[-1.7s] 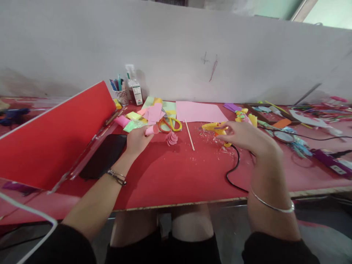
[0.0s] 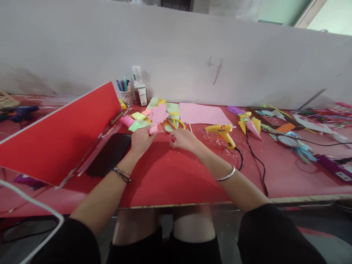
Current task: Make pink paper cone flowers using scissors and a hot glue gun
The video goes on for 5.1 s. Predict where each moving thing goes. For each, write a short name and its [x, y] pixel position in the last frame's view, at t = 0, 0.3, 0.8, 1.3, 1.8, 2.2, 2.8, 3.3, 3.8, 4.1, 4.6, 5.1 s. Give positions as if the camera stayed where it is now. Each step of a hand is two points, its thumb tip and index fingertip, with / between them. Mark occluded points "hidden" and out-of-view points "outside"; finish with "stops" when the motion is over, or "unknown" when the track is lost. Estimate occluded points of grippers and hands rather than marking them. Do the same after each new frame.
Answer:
pink paper cone: [156, 130] [156, 129] [156, 131] [157, 131] [160, 134] [162, 136] [169, 139] stops
pink rolled paper rose: [173, 139] [175, 138] [182, 138] [184, 135] [185, 136] [185, 136] [183, 135] [181, 136] [181, 138] stops
left hand: [155, 132]/[153, 133] [155, 132]/[153, 133] [156, 133]/[155, 132] [157, 133]/[155, 132] [159, 135]/[157, 138] [160, 136]/[159, 139] [167, 142]/[167, 143] [168, 143]/[168, 145] [169, 143]/[169, 146] [170, 142]/[170, 145] [171, 143]/[167, 147] [171, 143]/[167, 148]
right hand: [172, 145]/[171, 143] [175, 142]/[172, 143] [180, 138]/[178, 139] [184, 133]/[181, 132] [185, 134]/[181, 131] [186, 134]/[184, 132] [182, 135]/[183, 130] [182, 135]/[184, 133] [179, 138]/[182, 135] [180, 139]/[181, 136] [179, 140]/[178, 139] [179, 139]/[179, 139]

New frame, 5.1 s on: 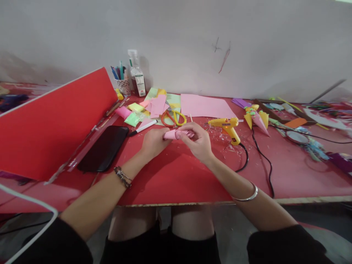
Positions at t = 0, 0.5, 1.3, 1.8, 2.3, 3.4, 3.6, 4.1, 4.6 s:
pink paper cone: [169, 135] [170, 136] [170, 136] [171, 140] [176, 148] [177, 136] [177, 134] stops
pink rolled paper rose: [181, 134] [182, 136] [181, 135] [179, 136] [176, 143] [169, 127] stops
left hand: [171, 137]/[166, 143] [170, 139]/[167, 142] [171, 139]/[168, 142] [176, 148]/[170, 150] [182, 152]/[183, 148] [167, 125]/[171, 123] [166, 123]/[170, 123] [166, 123]/[166, 123] [167, 123]/[166, 123]
right hand: [178, 134]/[179, 133] [178, 136]/[178, 135] [179, 135]/[177, 134] [184, 133]/[177, 130] [167, 152]/[163, 138] [174, 145]/[172, 139] [174, 143]/[171, 138] [178, 135]/[174, 136] [178, 136]/[174, 139]

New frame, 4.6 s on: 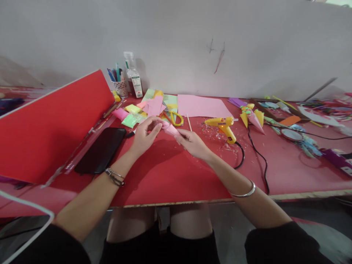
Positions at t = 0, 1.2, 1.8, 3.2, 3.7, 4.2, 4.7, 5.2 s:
pink paper cone: [174, 132] [175, 145] [171, 142] [169, 139] stops
pink rolled paper rose: [166, 125] [172, 142] [173, 136] [176, 135] [177, 136] [175, 135] [175, 135] [173, 140]
left hand: [163, 124]/[163, 124] [180, 150]/[178, 122] [181, 144]/[180, 132] [178, 143]/[182, 133] [178, 144]/[177, 142] [176, 146]/[172, 146] [177, 145]/[170, 147] [176, 145]/[173, 139]
right hand: [174, 136]/[171, 140] [171, 146]/[169, 141] [171, 144]/[171, 141] [173, 139]/[171, 133] [175, 138]/[172, 132] [178, 133]/[173, 131] [173, 139]/[172, 127] [168, 146]/[167, 137]

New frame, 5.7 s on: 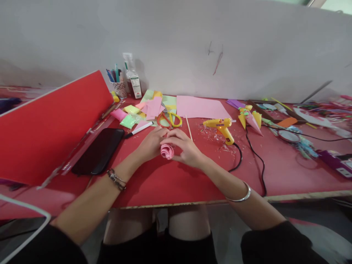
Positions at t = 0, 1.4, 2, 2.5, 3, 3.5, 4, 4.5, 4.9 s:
pink paper cone: [167, 148] [169, 138] [173, 134] [175, 132] [176, 131] [173, 140] [173, 144] [175, 146] [175, 146]
pink rolled paper rose: [167, 152] [172, 124] [177, 120] [179, 119] [178, 118] [170, 131] [168, 134] stops
bag of green clay: [129, 121] [129, 121] [129, 121] [129, 121] [129, 121] [129, 118] [132, 122] [149, 126] [161, 136]
left hand: [170, 143]/[169, 145] [178, 148]/[173, 158] [177, 147]/[170, 156] [176, 145]/[171, 155] [167, 140]/[165, 148] [134, 126]/[135, 121] [133, 125]/[132, 121] [149, 126]/[150, 117] [162, 136]/[163, 131]
right hand: [164, 155]/[161, 147] [167, 141]/[166, 144] [169, 137]/[168, 139] [168, 139]/[170, 142] [171, 137]/[171, 142] [171, 149]/[171, 139] [172, 146]/[170, 138] [174, 137]/[172, 127] [174, 136]/[168, 131]

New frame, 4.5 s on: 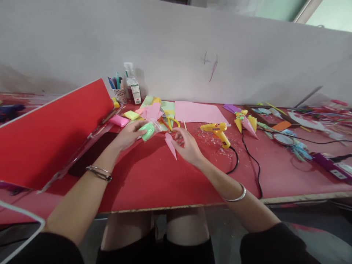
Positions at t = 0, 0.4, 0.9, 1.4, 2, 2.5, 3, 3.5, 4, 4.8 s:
bag of green clay: [148, 131] [158, 140] [158, 141] [161, 141] [160, 143] [159, 143] [160, 144] [158, 143] [144, 134] [142, 134]
left hand: [148, 131]/[149, 122] [160, 140]/[162, 135] [161, 140]/[162, 136] [165, 139]/[165, 135] [166, 138]/[167, 135] [165, 133]/[165, 137] [164, 133]/[165, 138] [157, 129]/[159, 130] [137, 123]/[141, 123] [137, 123]/[139, 123]
right hand: [172, 141]/[170, 131] [172, 140]/[166, 135] [171, 140]/[164, 141] [166, 147]/[164, 141] [164, 150]/[164, 149] [162, 149]/[163, 148] [161, 153]/[159, 150] [162, 151]/[161, 153] [175, 133]/[173, 139] [170, 138]/[166, 136]

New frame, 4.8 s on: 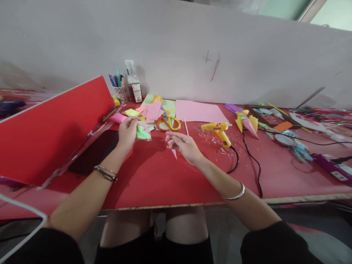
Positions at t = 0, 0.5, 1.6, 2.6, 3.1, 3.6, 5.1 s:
right hand: [170, 137]/[166, 135] [169, 138]/[165, 141] [168, 141]/[165, 143] [172, 135]/[169, 141] [173, 132]/[170, 137] [173, 134]/[169, 132] [169, 138]/[174, 142]

